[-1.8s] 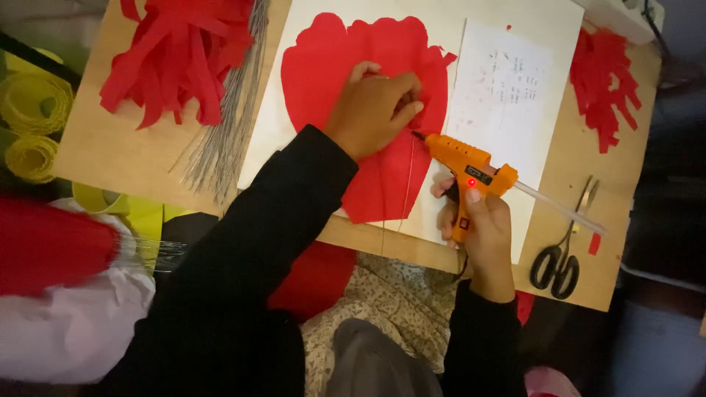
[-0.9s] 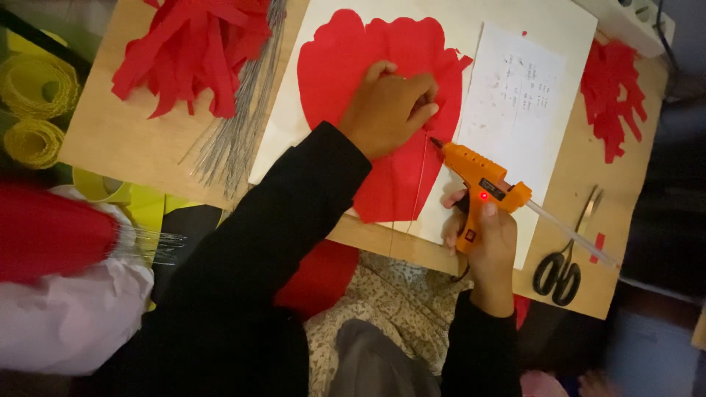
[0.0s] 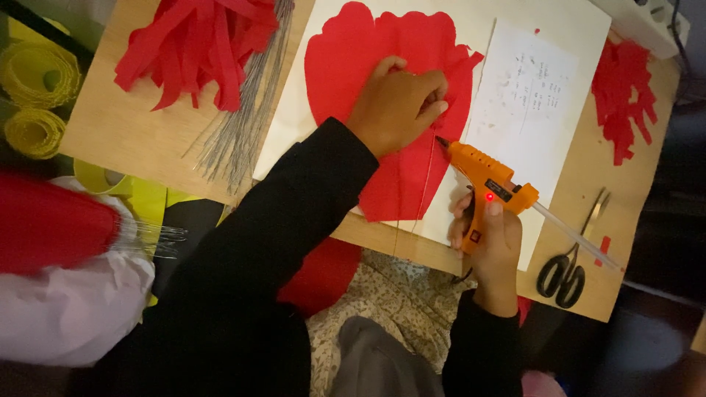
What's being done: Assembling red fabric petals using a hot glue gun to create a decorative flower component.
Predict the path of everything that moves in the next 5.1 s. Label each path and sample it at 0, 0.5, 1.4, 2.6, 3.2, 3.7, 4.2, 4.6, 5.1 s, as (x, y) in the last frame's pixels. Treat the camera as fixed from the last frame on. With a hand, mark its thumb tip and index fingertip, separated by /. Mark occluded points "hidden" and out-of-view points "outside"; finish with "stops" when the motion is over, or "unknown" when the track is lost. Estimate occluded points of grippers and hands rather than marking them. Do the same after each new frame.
orange hot glue gun: (491, 183) (491, 183) (489, 186) (491, 191) (486, 187) (488, 189) (490, 191) (490, 192) (489, 198)
right hand: (495, 202)/(460, 206) (495, 199)/(461, 207) (492, 202)/(458, 212) (494, 210)/(461, 216) (488, 202)/(453, 218) (487, 205)/(455, 218) (491, 206)/(459, 220) (492, 207)/(460, 221) (487, 215)/(456, 225)

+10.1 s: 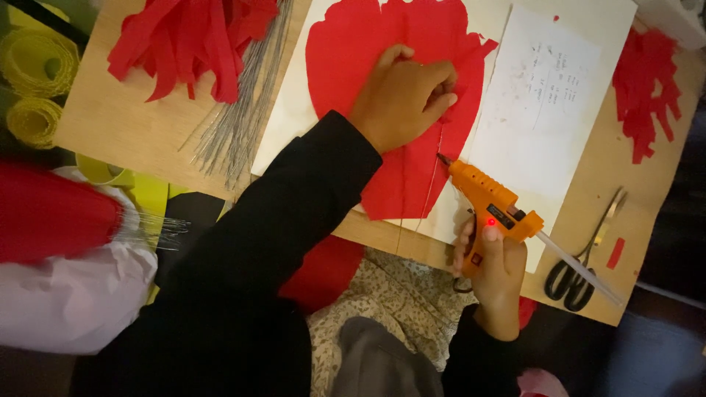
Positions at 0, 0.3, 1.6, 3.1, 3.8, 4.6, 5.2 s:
orange hot glue gun: (494, 208) (492, 208) (490, 209) (493, 217) (490, 219) (506, 215) (558, 152)
right hand: (491, 224)/(461, 236) (489, 225)/(461, 237) (485, 226)/(458, 237) (488, 233)/(463, 242) (487, 234)/(461, 244) (504, 234)/(465, 236) (566, 160)/(537, 192)

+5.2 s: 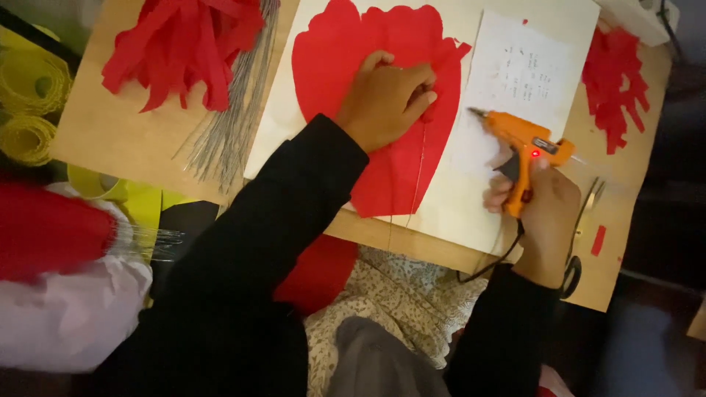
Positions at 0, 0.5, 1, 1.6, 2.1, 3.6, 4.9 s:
orange hot glue gun: (531, 143) (531, 148) (531, 148) (531, 148) (531, 148) (531, 148) (570, 156)
red fabric strip: (451, 60) (450, 69) (452, 135) (427, 154) (423, 150) (426, 153) (429, 171)
left hand: (433, 91)/(421, 98) (433, 89)/(425, 95) (418, 100)/(425, 105) (427, 119)/(425, 111) (420, 164)/(425, 121) (421, 187)/(432, 108) (422, 203)/(417, 197)
right hand: (541, 151)/(517, 183) (450, 118)/(454, 109) (429, 142)/(431, 145) (411, 199)/(414, 188) (390, 247)/(410, 187) (423, 194)/(418, 177) (529, 191)/(529, 186)

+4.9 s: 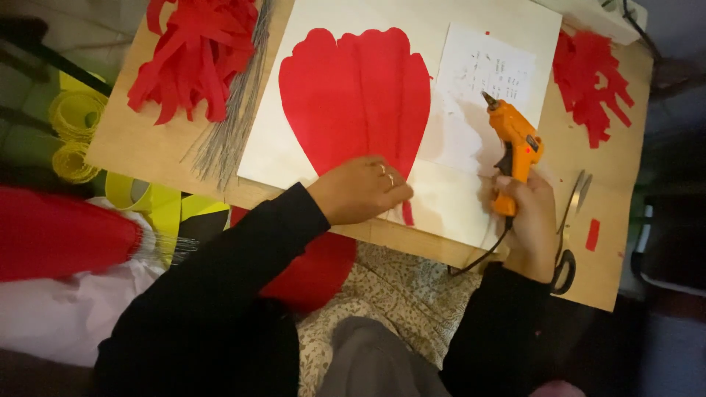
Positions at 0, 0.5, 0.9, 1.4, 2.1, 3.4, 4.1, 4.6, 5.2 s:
orange hot glue gun: (521, 140) (498, 187) (463, 204) (451, 199) (447, 195) (453, 201) (452, 200) (451, 203) (444, 203)
red fabric strip: (405, 168) (404, 136) (393, 139) (398, 138) (400, 138) (397, 147) stops
left hand: (401, 198)/(395, 192) (406, 147)/(403, 143) (390, 120)/(392, 131) (397, 110)/(394, 124) (394, 115)/(393, 125) (392, 121)/(397, 133) (390, 114)/(394, 127) stops
right hand: (499, 181)/(501, 177) (488, 224)/(473, 205) (468, 220)/(448, 213) (455, 213)/(446, 197) (450, 211)/(442, 201) (452, 214)/(442, 213) (451, 214)/(443, 234) (451, 217)/(438, 227) (444, 218)/(433, 227)

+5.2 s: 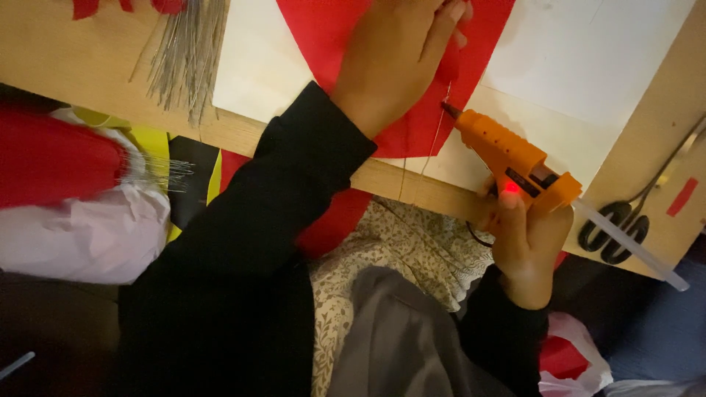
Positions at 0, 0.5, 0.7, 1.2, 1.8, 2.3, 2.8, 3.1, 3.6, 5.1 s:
orange hot glue gun: (517, 167) (518, 171) (518, 171) (519, 171) (518, 174) (515, 172) (516, 177) (519, 180) (520, 182) (514, 184)
right hand: (512, 188)/(485, 186) (511, 187)/(486, 192) (510, 187)/(483, 218) (510, 187)/(483, 215) (511, 195)/(494, 180) (508, 191)/(481, 211) (510, 195)/(487, 201) (511, 200)/(487, 219) (512, 200)/(484, 206) (508, 202)/(483, 203)

